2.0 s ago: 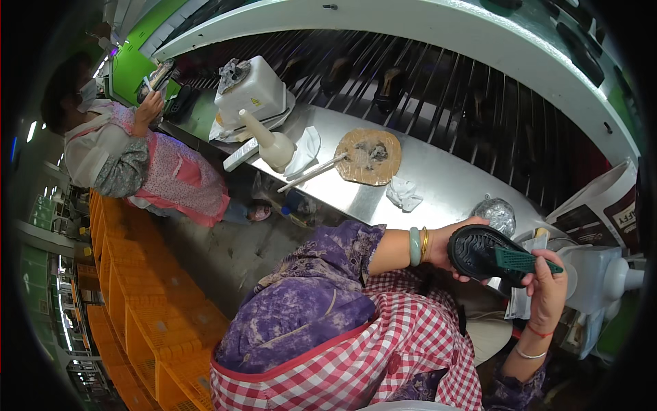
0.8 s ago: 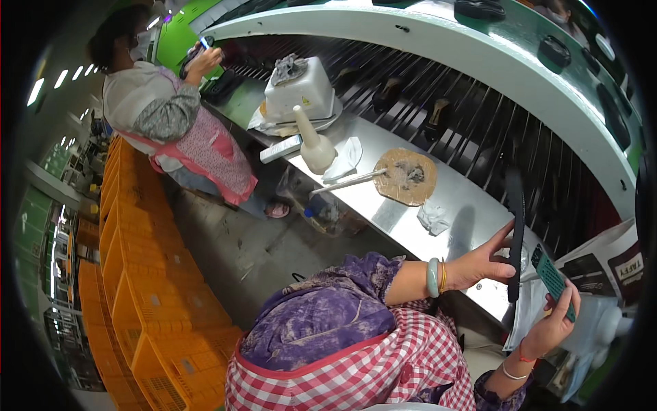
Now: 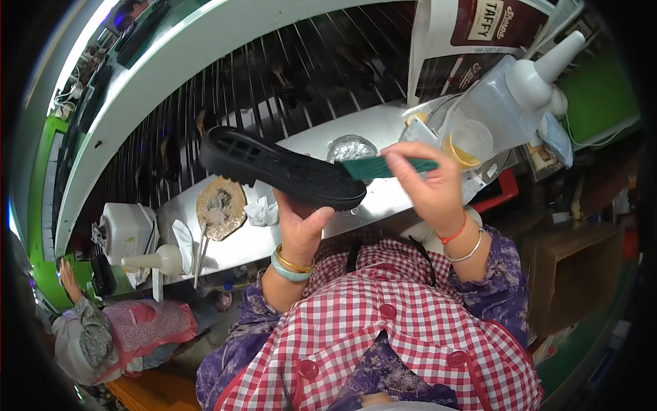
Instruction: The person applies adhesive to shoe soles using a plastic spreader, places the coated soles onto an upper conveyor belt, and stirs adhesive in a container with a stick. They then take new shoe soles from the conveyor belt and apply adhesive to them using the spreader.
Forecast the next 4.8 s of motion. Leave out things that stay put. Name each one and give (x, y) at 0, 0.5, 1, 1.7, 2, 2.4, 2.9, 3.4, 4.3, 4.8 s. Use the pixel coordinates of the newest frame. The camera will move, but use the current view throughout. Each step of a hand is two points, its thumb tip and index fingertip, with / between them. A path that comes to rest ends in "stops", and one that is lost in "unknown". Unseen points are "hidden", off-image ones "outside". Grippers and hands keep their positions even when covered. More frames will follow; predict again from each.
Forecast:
green plastic spreader brush: (382, 166) (423, 164) (403, 126) (320, 160) (351, 151) (400, 146) (383, 149) (395, 181) (517, 180) (501, 169)
black rubber shoe sole: (284, 170) (383, 184) (346, 191) (319, 200) (312, 199) (317, 207) (359, 202) (363, 201) outside outside
left hand: (331, 210)/(292, 158) (369, 217)/(342, 180) (295, 184)/(345, 175) (279, 195)/(314, 188) (272, 194)/(311, 190) (272, 194)/(331, 195) (344, 224)/(344, 180) (353, 229)/(343, 181) outside outside
right hand: (394, 156)/(391, 153) (421, 149)/(414, 151) (428, 118)/(417, 108) (328, 161)/(321, 154) (360, 149)/(353, 142) (403, 141)/(400, 139) (388, 142)/(385, 142) (404, 171)/(400, 171) (539, 193)/(531, 178) (525, 175)/(515, 163)

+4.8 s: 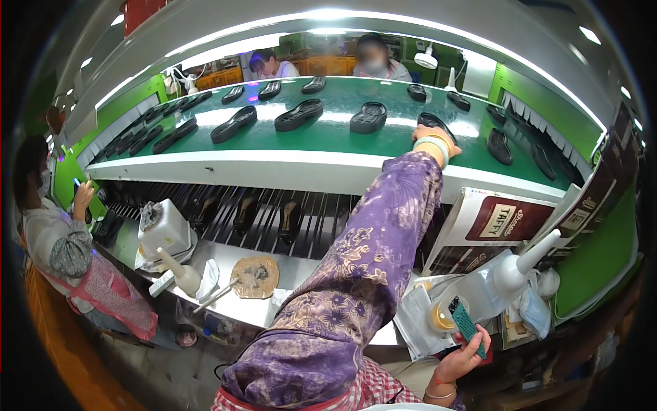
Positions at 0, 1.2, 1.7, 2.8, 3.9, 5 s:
green plastic spreader brush: (467, 328) (457, 302) (464, 300) (444, 284) (466, 317) (401, 316)
black rubber shoe sole: (436, 126) (369, 299) (357, 302) (369, 320) (382, 311) (377, 310)
left hand: (455, 147)/(433, 133) (355, 331)/(356, 304) (333, 302)/(354, 308) (361, 317)/(381, 316) (367, 307)/(388, 305) (341, 294)/(379, 302)
right hand: (484, 334)/(479, 326) (472, 310)/(471, 298) (481, 297)/(477, 294) (471, 286)/(463, 279) (473, 315)/(471, 313) (418, 313)/(410, 309)

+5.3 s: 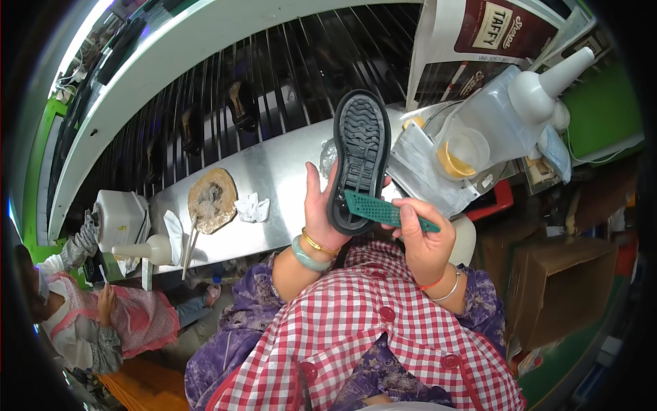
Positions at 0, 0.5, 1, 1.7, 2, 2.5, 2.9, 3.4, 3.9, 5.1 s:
green plastic spreader brush: (386, 213) (382, 221) (380, 223) (493, 162) (478, 160) (443, 164) (413, 177) (377, 220) (355, 223) (417, 164)
black rubber shoe sole: (358, 161) (382, 197) (381, 236) (325, 170) (341, 186) (373, 166) (375, 168) (368, 170) (359, 222) (347, 181)
left hand: (306, 164)/(360, 151) (326, 165)/(386, 178) (344, 168)/(395, 212) (271, 174)/(315, 157) (297, 200)/(341, 201) (325, 187)/(377, 181) (326, 190)/(376, 181) (311, 174)/(361, 175) (333, 183)/(375, 205) (323, 203)/(355, 174)
right hand: (406, 209)/(396, 200) (396, 200)/(386, 201) (381, 207)/(381, 212) (510, 157)/(501, 153) (494, 155)/(487, 153) (475, 159)/(455, 150) (437, 175)/(421, 166) (400, 213)/(384, 206) (366, 203)/(359, 208) (444, 155)/(431, 147)

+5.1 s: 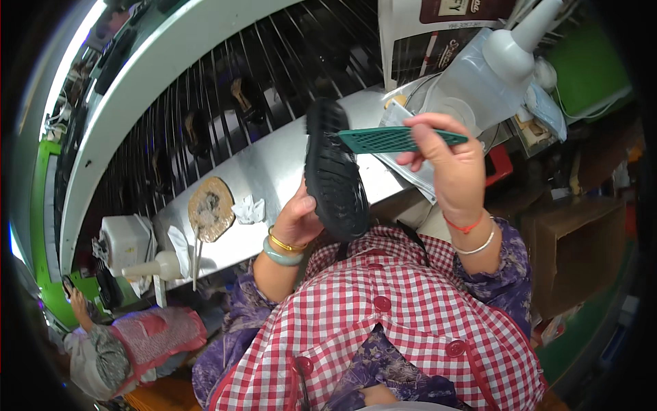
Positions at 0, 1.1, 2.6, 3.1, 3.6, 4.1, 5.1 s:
green plastic spreader brush: (395, 140) (409, 145) (367, 119) (365, 125) (378, 153) (395, 178) (485, 162)
black rubber shoe sole: (334, 170) (294, 155) (299, 185) (344, 188) (354, 187) (348, 180) outside
left hand: (311, 194)/(341, 162) (338, 205)/(302, 161) (245, 183)/(302, 170) (318, 214)/(338, 176) (346, 224)/(338, 173) (343, 209)/(337, 166) outside
right hand: (421, 126)/(407, 121) (429, 130)/(420, 131) (372, 113)/(371, 109) (371, 119)/(370, 115) (381, 144)/(378, 144) (400, 171)/(400, 168) (508, 170)/(497, 160)

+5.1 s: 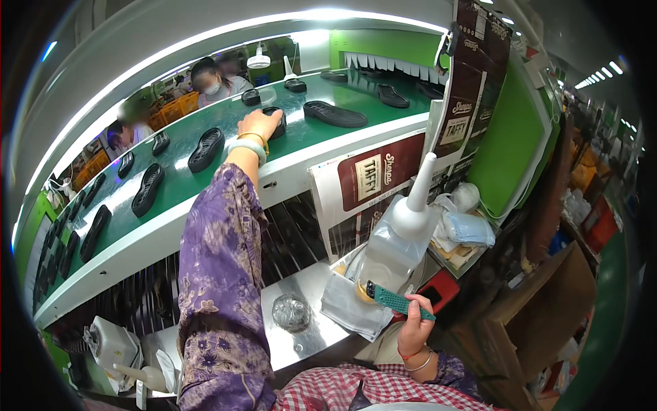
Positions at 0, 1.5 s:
green plastic spreader brush: (397, 302) (386, 280)
black rubber shoe sole: (274, 121) (308, 326)
left hand: (281, 114)/(259, 113) (294, 335)/(307, 321)
right hand: (416, 301)/(408, 297) (393, 273)/(391, 272)

